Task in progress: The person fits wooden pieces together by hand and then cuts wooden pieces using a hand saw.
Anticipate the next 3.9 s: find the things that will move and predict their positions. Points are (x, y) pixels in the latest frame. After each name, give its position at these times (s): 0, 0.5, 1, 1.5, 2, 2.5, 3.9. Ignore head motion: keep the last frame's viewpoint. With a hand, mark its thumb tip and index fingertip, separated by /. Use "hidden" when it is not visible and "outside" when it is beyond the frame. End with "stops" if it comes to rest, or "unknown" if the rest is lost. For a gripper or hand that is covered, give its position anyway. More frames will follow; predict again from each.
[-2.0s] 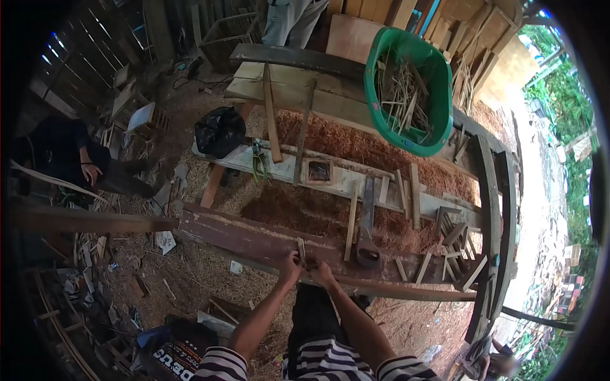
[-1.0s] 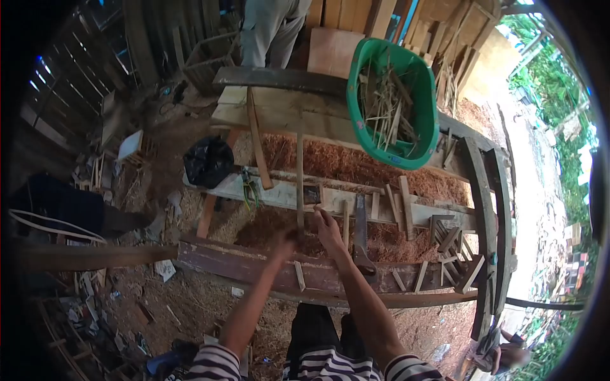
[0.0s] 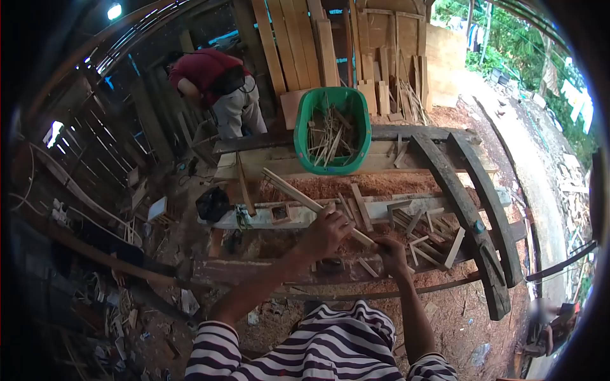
long wooden strip: (317, 209) (366, 260) (372, 276) (353, 262) (336, 277) stops
short wooden piece: (368, 268) (368, 268) (368, 268) (365, 265) (375, 278) (351, 275) (355, 271)
left hand: (348, 236)/(350, 226) (391, 268)/(388, 265) (340, 303)/(339, 302) (338, 296)/(331, 292) (335, 284)/(334, 278) (328, 283)/(329, 277) (332, 280)/(331, 273)
right hand: (375, 246)/(375, 242) (412, 275)/(412, 269) (402, 277)/(402, 274) (373, 274)/(373, 269) (385, 279)/(385, 277) (360, 273)/(356, 269) (359, 275)/(356, 269)

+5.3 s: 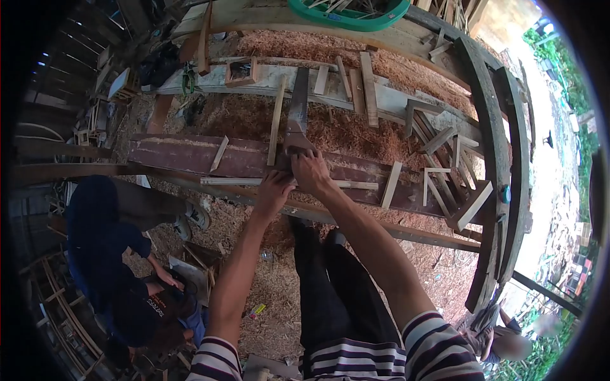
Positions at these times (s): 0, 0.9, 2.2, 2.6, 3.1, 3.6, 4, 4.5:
long wooden strip: (289, 183) (306, 183) (326, 182) (328, 182) stops
hand saw with wooden handle: (298, 119) (387, 184) (335, 210) stops
left hand: (293, 188)/(293, 179) (320, 192)/(325, 179) (335, 177)/(335, 172) (331, 181)/(336, 174) (333, 182)/(338, 172) (332, 182)/(338, 173) (338, 179)/(340, 172) (337, 181)/(337, 176)
right hand: (300, 177)/(297, 160) (389, 247)/(391, 248) (321, 243)/(312, 246) (322, 242)/(311, 245) (320, 242)/(312, 243) stops

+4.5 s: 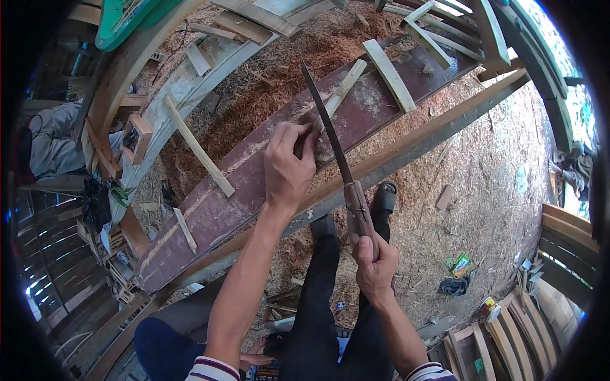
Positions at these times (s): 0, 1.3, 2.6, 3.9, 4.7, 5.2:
hand saw with wooden handle: (345, 173) (343, 174) (343, 175) (348, 186) (334, 177) (343, 206)
short wooden piece: (305, 136) (281, 136) (304, 139) (308, 145) stops
left hand: (314, 134)/(308, 128) (288, 134)/(288, 127) (313, 136)/(308, 132) (317, 145)/(314, 135) stops
right hand: (360, 236)/(355, 242) (356, 238)/(356, 248) (357, 241)/(356, 248) (363, 249)/(365, 259) (346, 243)/(347, 245) (352, 267)/(352, 261)

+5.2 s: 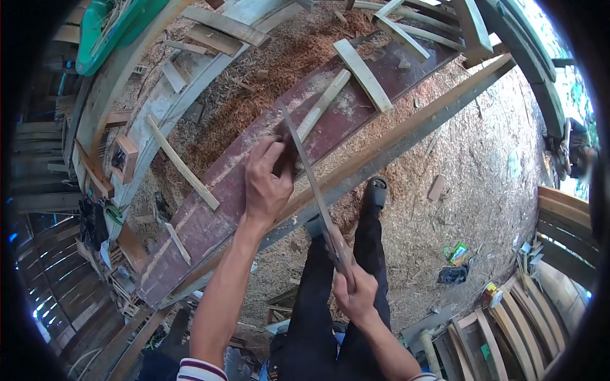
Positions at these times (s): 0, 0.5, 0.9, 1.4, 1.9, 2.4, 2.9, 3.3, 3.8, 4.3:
long wooden strip: (285, 157) (285, 158) (286, 160) (286, 159) (283, 161) (286, 158) (282, 155) (281, 152) (275, 171) (274, 169)
hand saw with wooden handle: (324, 211) (307, 167) (315, 184) (313, 174) (317, 186) (312, 170) (326, 207) (311, 157) (356, 153) (349, 154)
left hand: (289, 155)/(287, 142) (290, 154)/(286, 143) (292, 156)/(290, 146) (293, 155)/(289, 145) (293, 153)/(289, 145) (294, 157)/(290, 145) (291, 151)/(287, 139) (288, 152)/(284, 141) (298, 149)/(285, 141) (301, 150)/(287, 138)
right hand: (337, 271)/(338, 264) (323, 231)/(325, 236) (333, 251)/(331, 243) (327, 235)/(327, 231) (333, 244)/(328, 240) (330, 231)/(328, 225) (337, 254)/(334, 254) (334, 214)/(332, 224) (386, 229)/(374, 242) (375, 218)/(373, 232)

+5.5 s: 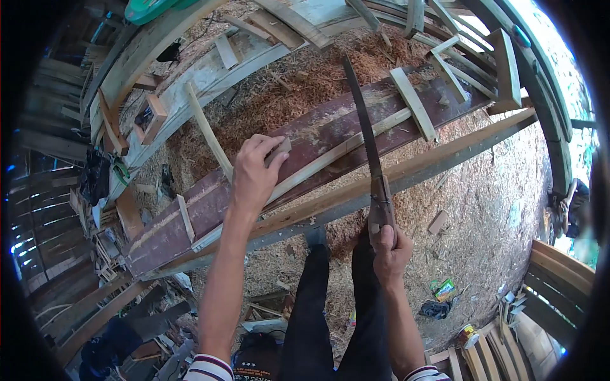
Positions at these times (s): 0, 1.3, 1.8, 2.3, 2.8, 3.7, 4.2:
long wooden strip: (300, 176) (317, 155) (332, 140) (333, 140) (297, 163) (285, 161) (284, 161)
hand saw with wooden handle: (375, 167) (366, 146) (370, 143) (372, 157) (329, 172) (289, 132) (301, 139)
short wooden piece: (278, 150) (205, 201) stops
left hand: (282, 153)/(280, 138) (331, 141)/(328, 125) (351, 122)/(347, 111) (351, 124)/(347, 111) (302, 146)/(294, 132) (286, 133)/(284, 128) (287, 140)/(284, 133)
right hand: (386, 224)/(377, 237) (380, 202)/(378, 212) (382, 201)/(383, 219) (384, 212)/(383, 213) (354, 228)/(359, 241) (321, 185)/(335, 204) (332, 194)/(348, 205)

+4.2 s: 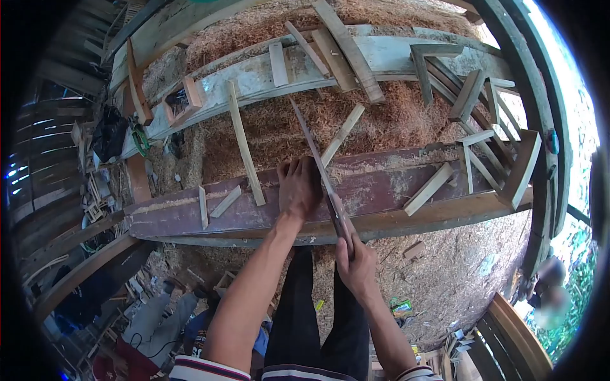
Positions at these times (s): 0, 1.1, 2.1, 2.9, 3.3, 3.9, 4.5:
long wooden strip: (305, 189) (309, 191) (345, 194) (340, 194) stops
hand saw with wooden handle: (327, 186) (337, 192) (367, 203) (367, 205) (367, 226) (369, 240) (367, 236)
left hand: (313, 176)/(313, 169) (325, 185)/(320, 165) (354, 185)/(355, 167) (352, 185)/(353, 176) stops
right hand: (338, 240)/(347, 250) (349, 241)/(349, 250) (372, 248)/(370, 253) (364, 253)/(364, 263) (364, 269)/(364, 277) (365, 281)/(363, 286) (364, 277)/(359, 284)

